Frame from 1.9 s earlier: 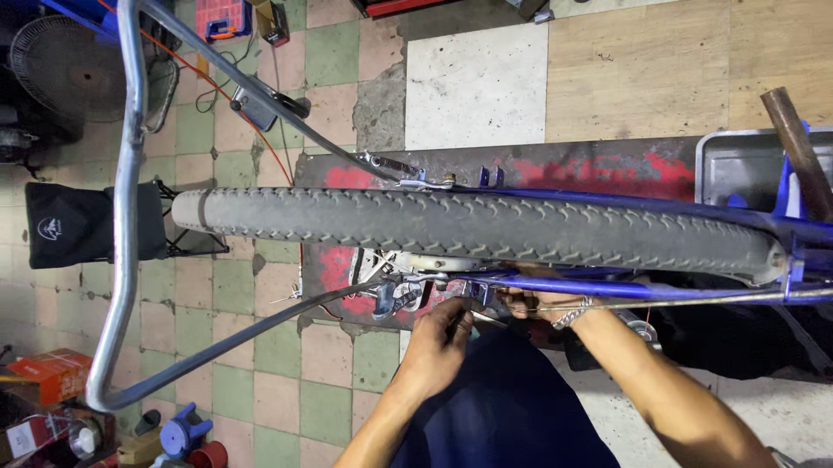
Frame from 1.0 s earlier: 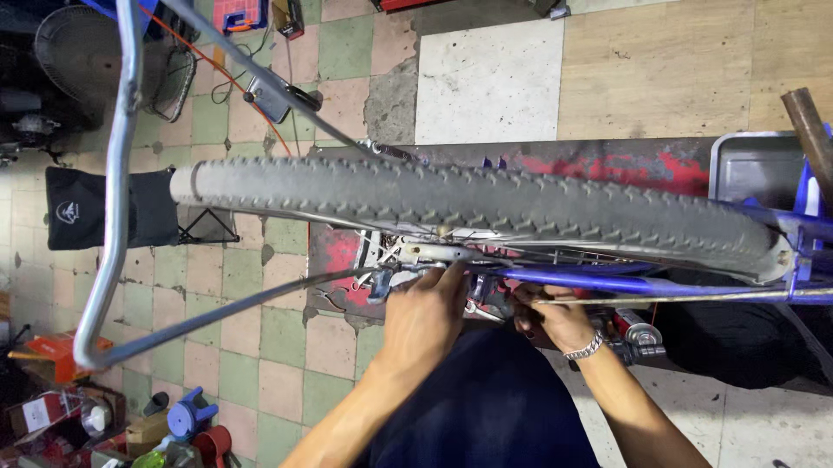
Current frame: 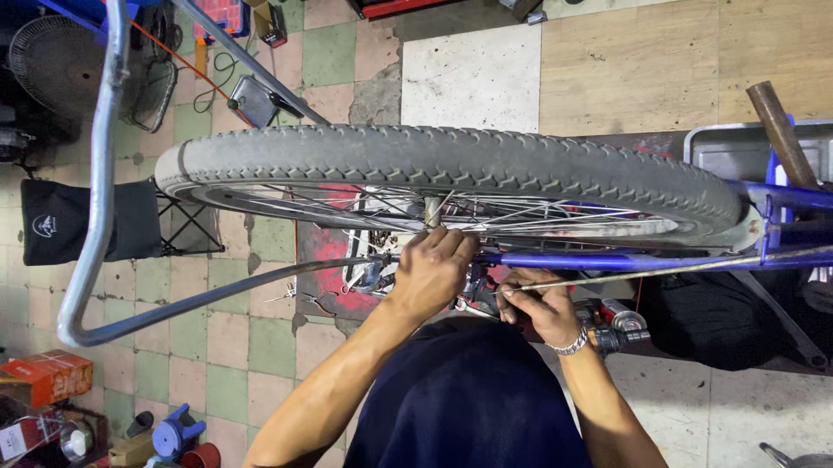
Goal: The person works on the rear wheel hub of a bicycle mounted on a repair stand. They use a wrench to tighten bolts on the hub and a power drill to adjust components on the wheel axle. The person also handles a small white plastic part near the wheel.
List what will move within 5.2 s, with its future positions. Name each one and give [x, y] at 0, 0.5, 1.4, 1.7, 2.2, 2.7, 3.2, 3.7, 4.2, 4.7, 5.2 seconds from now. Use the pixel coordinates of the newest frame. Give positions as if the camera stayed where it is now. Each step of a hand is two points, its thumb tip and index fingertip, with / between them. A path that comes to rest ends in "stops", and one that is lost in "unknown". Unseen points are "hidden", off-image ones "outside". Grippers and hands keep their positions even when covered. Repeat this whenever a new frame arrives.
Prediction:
long gray brake cable: [664, 272] [661, 272] [668, 273] [669, 273] [685, 269] [690, 253] [693, 250] [698, 258] [683, 254] [684, 262] [681, 255]
left hand: [460, 256]/[469, 245] [462, 245]/[464, 239] [452, 245]/[454, 233] [457, 244]/[453, 235] [500, 273]/[496, 264] [494, 265]/[491, 241] [447, 257]/[464, 231] [445, 254]/[455, 243] [439, 249]/[440, 245] [470, 277]/[465, 241] [452, 286]/[451, 259]
right hand: [507, 289]/[504, 293] [509, 290]/[509, 296] [492, 258]/[489, 257] [496, 262]/[494, 254] [538, 257]/[503, 252] [516, 246]/[493, 245] [518, 238]/[497, 240] [492, 267]/[493, 262] [486, 267]/[485, 267] [497, 267]/[497, 252] [494, 262]/[494, 252]

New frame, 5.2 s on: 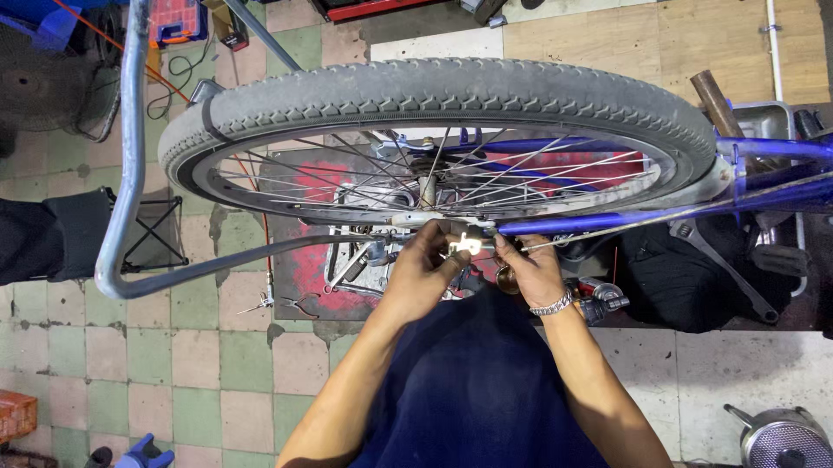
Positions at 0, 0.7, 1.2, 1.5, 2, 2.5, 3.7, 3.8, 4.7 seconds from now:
small pale metal bracket: [470, 243] [478, 242] [475, 243] [478, 242] [463, 218] [493, 211] [502, 217] [501, 218] [493, 210]
long gray brake cable: [670, 216] [665, 222] [658, 228] stops
left hand: [463, 258]/[459, 234] [463, 260]/[464, 246] [462, 254]/[461, 237] [470, 261]/[467, 237] [472, 220]/[458, 216] [502, 218]/[484, 208] [502, 222]/[493, 214] [500, 225]/[490, 215] [492, 221]/[480, 209]

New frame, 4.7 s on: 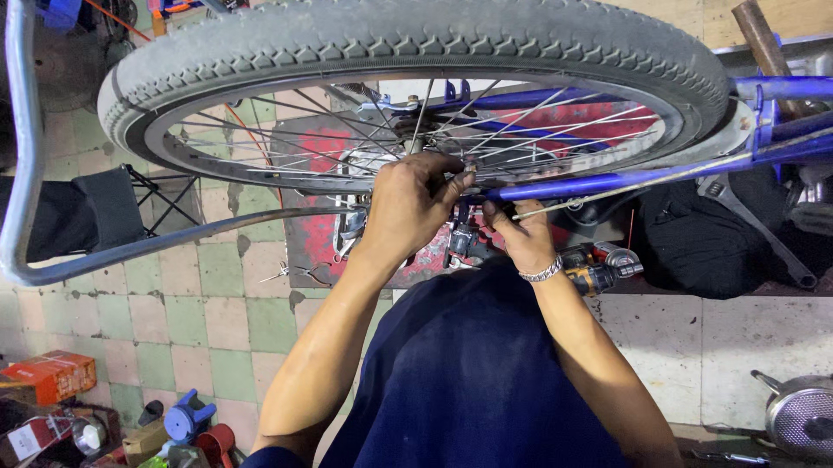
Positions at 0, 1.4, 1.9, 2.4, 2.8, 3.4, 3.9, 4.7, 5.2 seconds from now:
long gray brake cable: [664, 179] [664, 179] [659, 178] [653, 179] [632, 184] [650, 178] [675, 175] stops
left hand: [469, 181]/[456, 169] [468, 183]/[457, 163] [473, 185]/[468, 165] [463, 205]/[461, 166] [465, 222]/[450, 176] [439, 218]/[425, 190] [488, 193]/[481, 178] [458, 183]/[449, 162] [456, 177]/[449, 166]
right hand: [487, 207]/[486, 197] [487, 206]/[489, 191] [487, 205]/[489, 194] [492, 201]/[504, 174] [498, 182]/[499, 167] [513, 173]/[503, 173] [532, 180]/[508, 165] [518, 177]/[499, 173] [522, 177]/[504, 181]

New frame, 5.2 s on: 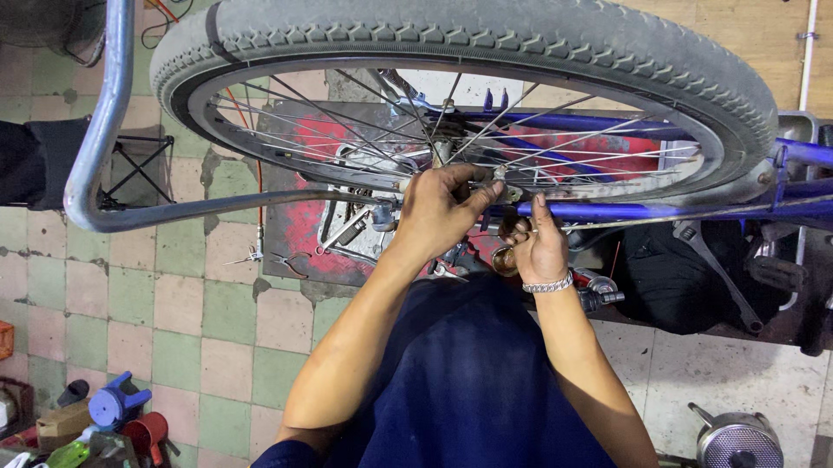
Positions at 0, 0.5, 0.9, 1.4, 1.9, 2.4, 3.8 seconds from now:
small pale metal bracket: [498, 175] [496, 179] [496, 210] [499, 196] [493, 240] [478, 244] [497, 241]
long gray brake cable: [690, 217] [689, 218] [689, 218] [685, 217] [677, 218] [667, 218] [715, 201]
left hand: [498, 189]/[487, 177] [493, 191]/[488, 179] [470, 201]/[492, 194] [481, 218]/[481, 182] [476, 254]/[481, 231] [456, 258]/[464, 245] [470, 249]/[457, 181]
right hand: [543, 198]/[521, 200] [544, 197]/[521, 199] [541, 196]/[517, 196] [539, 199]/[513, 205] [541, 200]/[514, 194] [537, 193]/[509, 188] [534, 201]/[529, 211]

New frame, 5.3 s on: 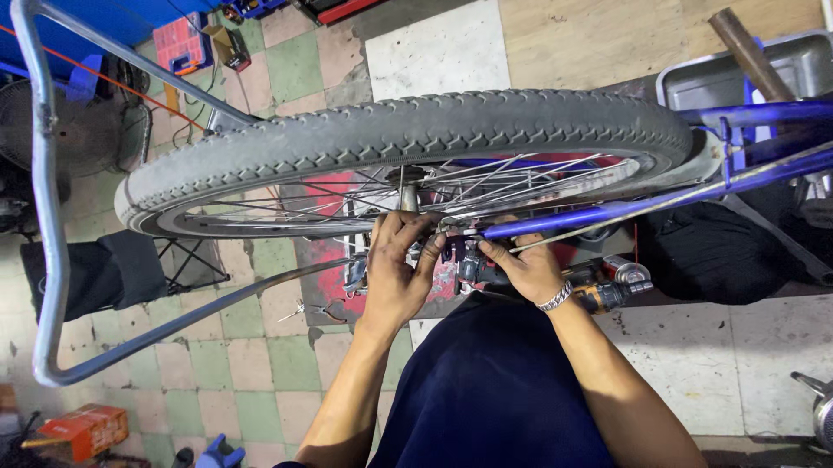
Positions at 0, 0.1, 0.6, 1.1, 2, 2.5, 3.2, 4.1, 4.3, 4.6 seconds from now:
small pale metal bracket: [449, 227] [450, 226] [453, 226] [468, 227] hidden hidden [456, 225] [472, 221] [478, 220] hidden
long gray brake cable: [657, 208] [657, 208] [652, 218] [656, 220] [651, 206] [652, 202] [671, 195] [667, 195] [659, 198] [659, 196]
left hand: [442, 238]/[435, 217] [442, 238]/[437, 216] [446, 237]/[444, 220] [457, 241]/[461, 216] [436, 257]/[424, 234] [435, 270]/[433, 262] [438, 235]/[427, 225] [476, 221]/[462, 202] [479, 219]/[468, 202] [479, 221]/[473, 206]

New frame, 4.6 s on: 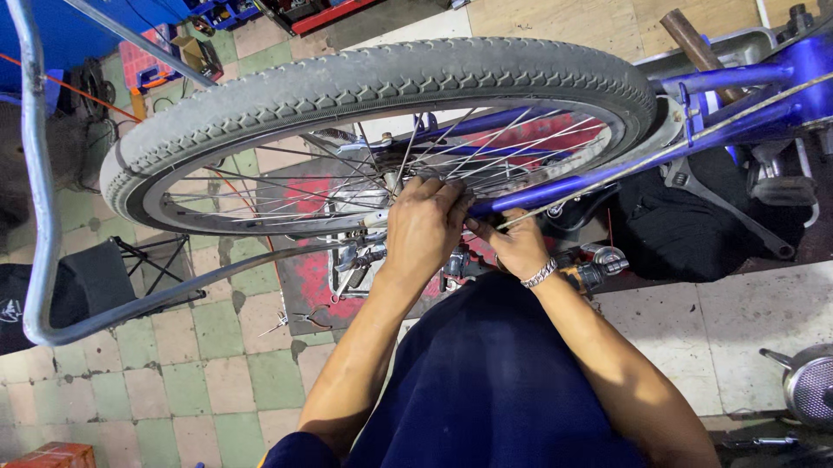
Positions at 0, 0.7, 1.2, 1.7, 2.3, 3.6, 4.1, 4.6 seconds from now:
long gray brake cable: [631, 170] [634, 176] [606, 183] hidden hidden hidden hidden hidden
left hand: [467, 200]/[461, 186] [462, 199]/[458, 191] [426, 228]/[415, 203] [436, 263]/[433, 258] [459, 232]/[452, 229] [435, 248]/[431, 244] [452, 237]/[450, 233] [446, 228]/[443, 224]
right hand: [468, 224]/[474, 208] [472, 227]/[472, 207] [481, 230]/[485, 216] [486, 232]/[486, 214] [496, 233]/[492, 224] [467, 194]/[485, 198] [508, 233]/[520, 228] [504, 219]/[513, 206]

